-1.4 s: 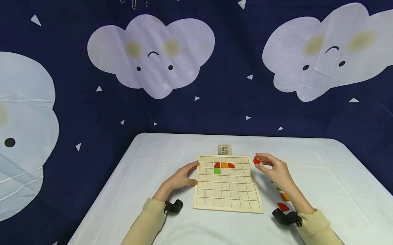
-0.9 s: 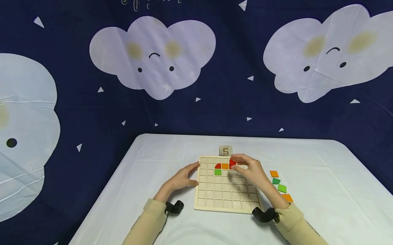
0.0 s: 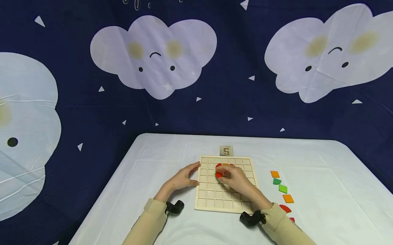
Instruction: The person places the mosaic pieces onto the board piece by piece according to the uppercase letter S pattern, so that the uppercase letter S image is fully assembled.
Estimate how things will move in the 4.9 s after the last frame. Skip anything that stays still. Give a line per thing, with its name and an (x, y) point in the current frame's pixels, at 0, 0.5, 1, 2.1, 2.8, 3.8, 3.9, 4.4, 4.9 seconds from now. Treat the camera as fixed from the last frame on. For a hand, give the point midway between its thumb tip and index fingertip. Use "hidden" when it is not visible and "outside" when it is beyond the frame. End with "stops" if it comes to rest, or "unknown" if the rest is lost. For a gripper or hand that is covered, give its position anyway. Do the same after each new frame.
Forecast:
right hand: (217, 175) (217, 177) (217, 178) (218, 171) (262, 144) (281, 166) (280, 168) (278, 171) (277, 171)

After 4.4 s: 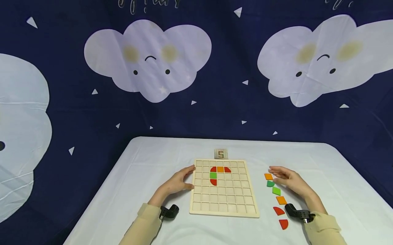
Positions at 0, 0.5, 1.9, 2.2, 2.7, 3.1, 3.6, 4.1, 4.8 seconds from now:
orange square mosaic piece: (268, 176) (268, 176) (231, 172) (225, 176) (221, 182) stops
right hand: (272, 173) (270, 173) (234, 170) (227, 175) (222, 181) (223, 181) (235, 169) (264, 164) (269, 182)

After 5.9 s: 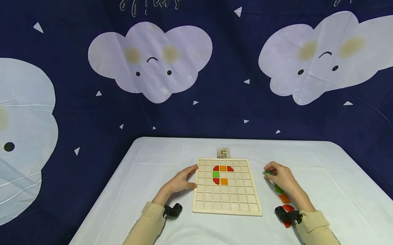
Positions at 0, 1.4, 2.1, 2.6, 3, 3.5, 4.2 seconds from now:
teal quarter-circle mosaic piece: (267, 173) (232, 180) stops
right hand: (265, 172) (229, 179) (229, 179) (230, 176) (250, 159) (282, 160) (284, 178)

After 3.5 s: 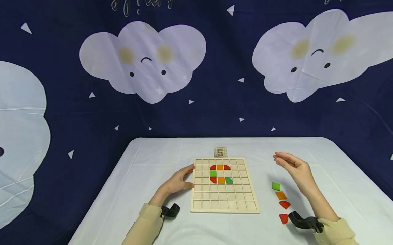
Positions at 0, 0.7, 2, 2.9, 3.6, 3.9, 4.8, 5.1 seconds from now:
light green square mosaic piece: (276, 186) (276, 186) (278, 179) (245, 168) (229, 181) (230, 187) stops
right hand: (277, 157) (279, 175) (280, 178) (247, 167) (230, 181) (229, 185) (230, 186) (231, 182)

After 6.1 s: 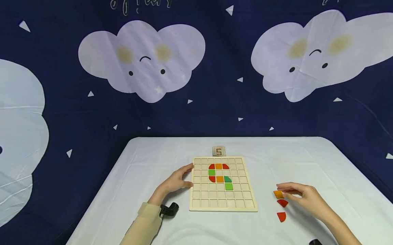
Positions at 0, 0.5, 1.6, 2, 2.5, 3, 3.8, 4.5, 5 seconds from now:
red quarter-circle mosaic piece: (282, 216) (282, 216) (281, 216) (281, 216) (271, 189) (235, 185) (231, 194) stops
right hand: (280, 191) (279, 211) (280, 217) (278, 216) (269, 190) (234, 185) (227, 195) (229, 190) (267, 186)

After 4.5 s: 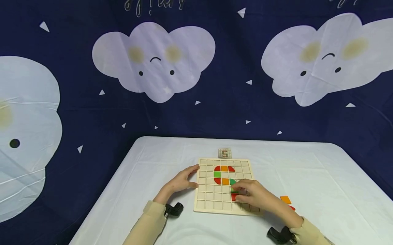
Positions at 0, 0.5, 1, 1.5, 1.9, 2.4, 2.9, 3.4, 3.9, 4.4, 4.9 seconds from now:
orange square mosaic piece: (286, 199) (286, 199) (286, 199) (285, 199) (284, 199) (283, 198) (282, 198) (284, 194) (286, 187) (262, 176) (236, 180)
right hand: (234, 193) (274, 191) (282, 197) (285, 196) (286, 194) (282, 194) (281, 194) (280, 192) (286, 186) (263, 175) (236, 179)

